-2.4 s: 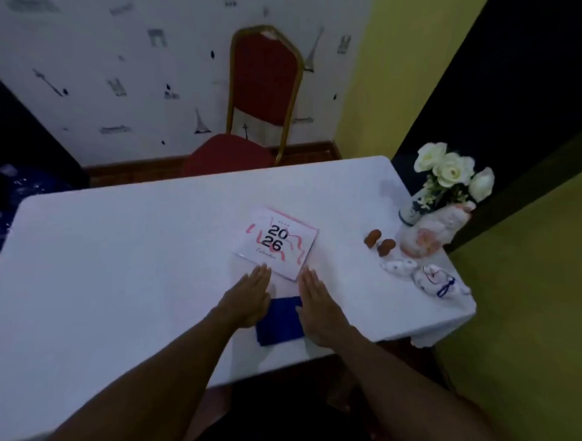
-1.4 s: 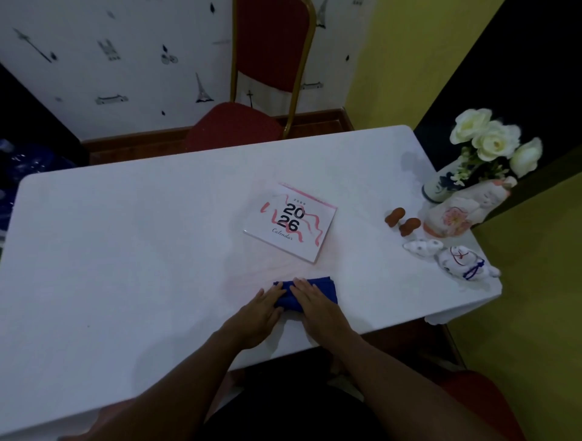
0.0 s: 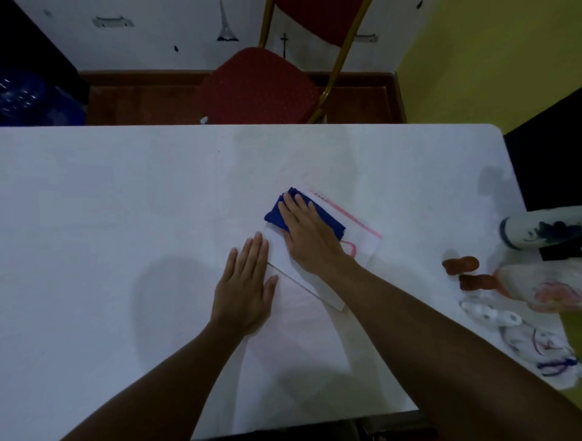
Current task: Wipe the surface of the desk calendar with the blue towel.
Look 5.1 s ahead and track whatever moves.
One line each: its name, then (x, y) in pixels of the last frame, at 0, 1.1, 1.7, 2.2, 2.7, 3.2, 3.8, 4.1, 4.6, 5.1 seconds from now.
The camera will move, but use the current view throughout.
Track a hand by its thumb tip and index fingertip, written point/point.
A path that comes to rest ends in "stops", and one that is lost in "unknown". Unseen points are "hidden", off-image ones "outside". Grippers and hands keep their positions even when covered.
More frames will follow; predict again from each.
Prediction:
blue towel: (305, 216) (328, 276) (343, 284) (324, 218) (316, 219) (321, 238) (358, 257) (346, 280) (333, 249) (329, 309)
right hand: (285, 227)/(285, 199) (311, 294)/(302, 267) (329, 294)/(321, 268) (302, 225)/(301, 201) (292, 220)/(294, 197) (300, 246)/(296, 221) (347, 271)/(335, 245) (332, 296)/(323, 266) (320, 259)/(310, 227) (320, 276)/(312, 274)

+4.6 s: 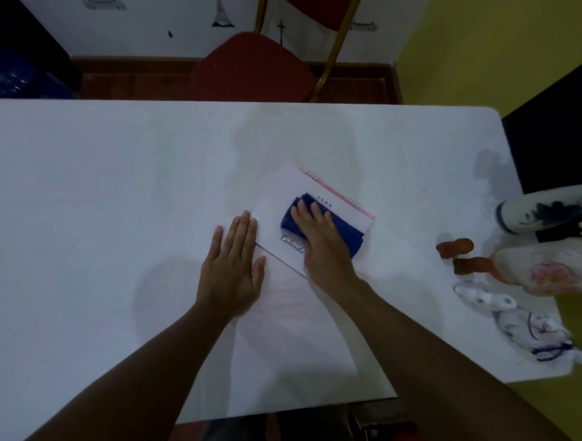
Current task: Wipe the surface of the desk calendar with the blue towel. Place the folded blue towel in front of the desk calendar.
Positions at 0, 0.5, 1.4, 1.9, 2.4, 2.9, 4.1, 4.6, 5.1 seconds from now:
blue towel: (323, 228) (316, 285) (305, 241) (301, 202) (326, 260) (310, 252) (315, 291) (316, 352) (314, 343)
left hand: (260, 256)/(248, 221) (260, 255)/(247, 221) (261, 256)/(248, 222) (261, 256)/(248, 221) (260, 257)/(246, 220) (260, 255)/(247, 220) (302, 276)/(311, 248) (306, 362)/(301, 333) (295, 349)/(299, 308)
right hand: (310, 240)/(300, 207) (307, 253)/(299, 251) (292, 255)/(284, 227) (295, 217)/(290, 191) (317, 272)/(310, 241) (298, 258)/(289, 227) (324, 283)/(318, 274) (334, 379)/(325, 351) (333, 352)/(322, 316)

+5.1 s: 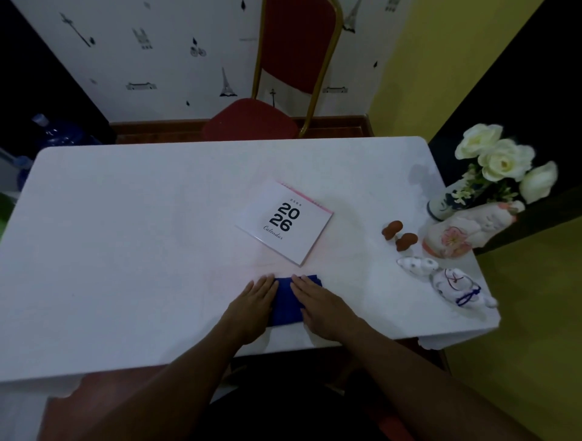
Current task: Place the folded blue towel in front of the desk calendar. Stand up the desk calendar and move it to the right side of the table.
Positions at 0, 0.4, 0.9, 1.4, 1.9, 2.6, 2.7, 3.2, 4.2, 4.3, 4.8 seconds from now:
2026 desk calendar: (285, 221) (285, 221) (286, 220) (286, 220) (283, 217) (291, 219) (291, 219) (291, 223) (290, 217) (290, 215) (320, 193)
left hand: (274, 304)/(277, 276) (272, 249)/(273, 232) (257, 226)/(249, 206) (264, 227)/(253, 212) (252, 224)/(240, 213) (262, 233)/(253, 208) (258, 234)/(254, 211) (243, 245)/(252, 219) (259, 243)/(254, 197) (257, 245)/(256, 196) (292, 213)/(292, 170)
right hand: (301, 303)/(293, 278) (314, 255)/(316, 249) (314, 240)/(315, 241) (312, 234)/(317, 229) (313, 223)/(328, 214) (319, 238)/(328, 218) (323, 240)/(325, 221) (335, 244)/(323, 227) (321, 232)/(332, 202) (321, 229)/(329, 200) (354, 210)/(367, 179)

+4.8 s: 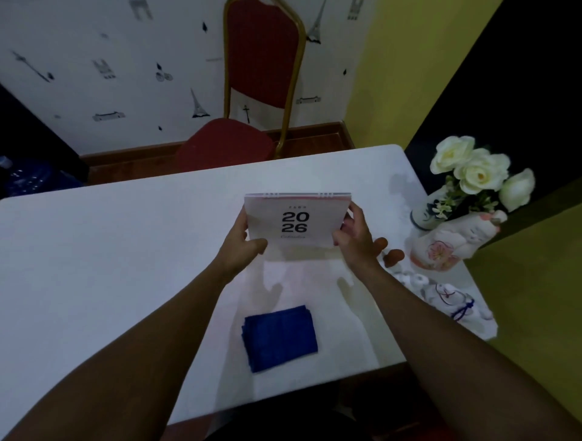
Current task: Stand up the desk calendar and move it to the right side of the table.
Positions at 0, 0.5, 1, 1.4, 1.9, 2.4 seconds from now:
2026 desk calendar: (296, 221) (362, 203) (367, 205) (367, 205) (376, 205) (379, 206)
left hand: (268, 249)/(264, 201) (332, 216)/(334, 182) (345, 210)/(342, 180) (327, 214)/(331, 182) (340, 208)/(344, 178) (345, 207)/(350, 178)
right hand: (333, 236)/(343, 202) (393, 230)/(405, 198) (393, 239)/(410, 203) (395, 247)/(403, 217) (404, 248)/(414, 221) (403, 253)/(415, 224)

